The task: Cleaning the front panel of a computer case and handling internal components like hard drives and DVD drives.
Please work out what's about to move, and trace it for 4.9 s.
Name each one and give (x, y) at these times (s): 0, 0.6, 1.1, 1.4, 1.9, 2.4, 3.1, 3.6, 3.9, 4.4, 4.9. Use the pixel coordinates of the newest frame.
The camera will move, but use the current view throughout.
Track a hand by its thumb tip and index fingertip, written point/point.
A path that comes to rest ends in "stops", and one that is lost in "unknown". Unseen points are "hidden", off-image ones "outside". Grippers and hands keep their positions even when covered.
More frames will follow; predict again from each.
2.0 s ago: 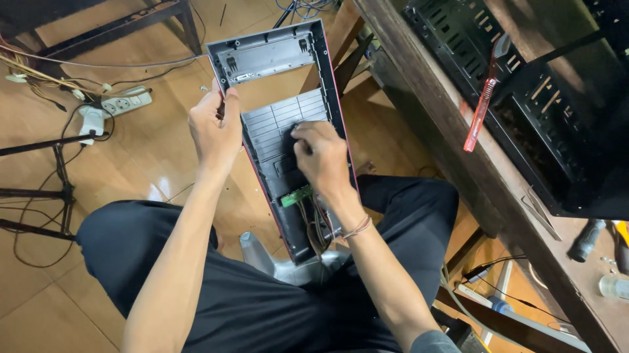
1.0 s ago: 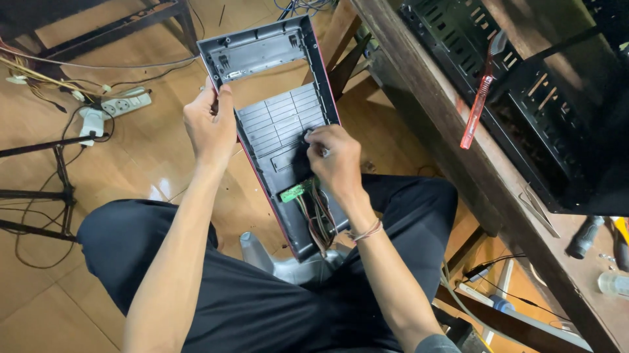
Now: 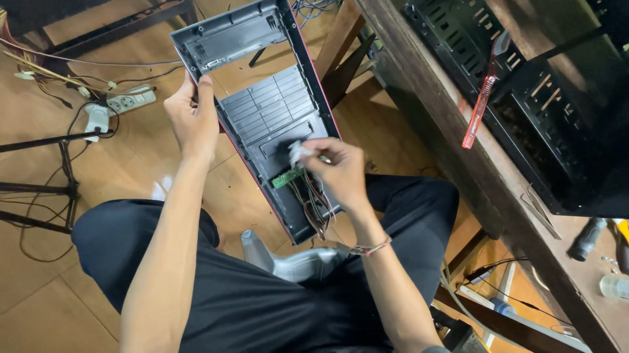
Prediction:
black computer case front panel with red trim: (265, 118) (259, 117) (234, 104) (212, 97) (201, 99) (204, 99) (216, 104) stops
crumpled white tissue wad: (297, 152) (288, 140) (317, 137) (321, 134) (296, 156) (290, 162) (292, 155) (319, 136) (291, 138) (299, 148) (322, 154)
left hand: (204, 79)/(209, 65) (200, 80)/(212, 97) (178, 81)/(172, 64) (159, 76)/(141, 51) (144, 68)/(118, 43) (140, 63)/(136, 45) (152, 61)/(159, 58) (142, 61)/(148, 50) (147, 60)/(159, 55) (142, 59)/(143, 43) (135, 57)/(151, 45)
right hand: (295, 159)/(302, 143) (291, 147)/(296, 140) (328, 144)/(329, 137) (329, 138)/(328, 132) (302, 158)/(297, 156) (292, 169)/(290, 163) (290, 159)/(291, 149) (318, 140)/(322, 135) (292, 143)/(293, 138) (309, 152)/(305, 148) (327, 152)/(322, 149)

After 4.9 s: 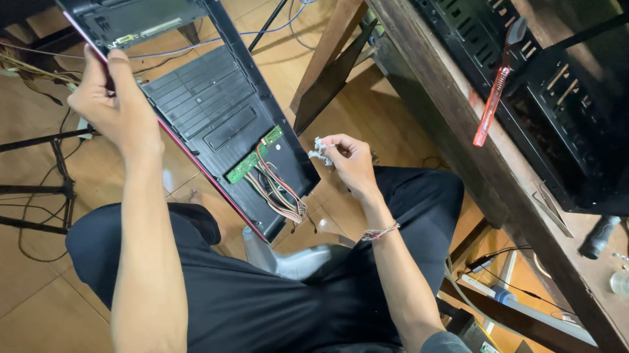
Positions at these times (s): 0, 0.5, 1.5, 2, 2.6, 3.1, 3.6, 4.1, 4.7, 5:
black computer case front panel with red trim: (204, 106) (202, 99) (209, 103) (207, 107) (206, 100) (209, 98) (223, 88) (234, 91) (239, 88) (239, 90)
crumpled white tissue wad: (319, 151) (309, 168) (304, 147) (318, 152) (311, 152) (316, 155) (288, 184) (257, 190) (255, 176) (262, 181)
left hand: (114, 56)/(131, 42) (105, 56)/(107, 27) (112, 56)/(125, 30) (112, 60)/(115, 33) (107, 56)/(126, 38) (116, 54)/(136, 38) (123, 56)/(150, 61) (128, 59)/(152, 55) (135, 65)/(162, 69) (142, 63)/(165, 64)
right hand: (325, 149)/(319, 146) (308, 176)/(309, 163) (306, 153)/(310, 146) (321, 160)/(319, 153) (318, 163)/(316, 152) (324, 157)/(321, 156) (296, 189)/(290, 179) (265, 204)/(259, 189) (267, 188)/(258, 173) (270, 200)/(265, 189)

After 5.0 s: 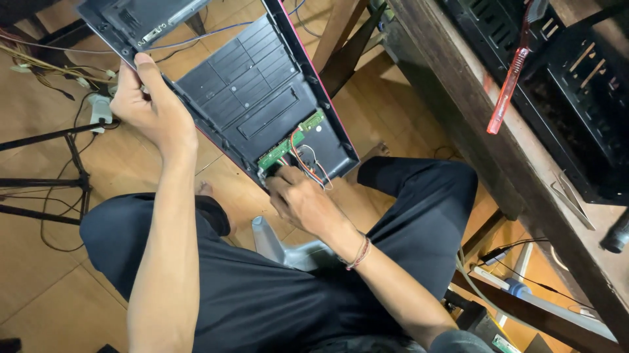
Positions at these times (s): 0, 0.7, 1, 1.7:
black computer case front panel with red trim: (238, 83) (224, 80) (214, 83) (203, 89)
crumpled white tissue wad: (265, 176) (286, 194) (334, 155) (302, 148)
left hand: (138, 58)/(161, 59) (120, 56)/(147, 69) (114, 56)/(137, 52) (197, 82)/(167, 63)
right hand: (273, 194)/(268, 184) (298, 206)/(290, 199) (343, 168)/(336, 156) (318, 157)/(306, 152)

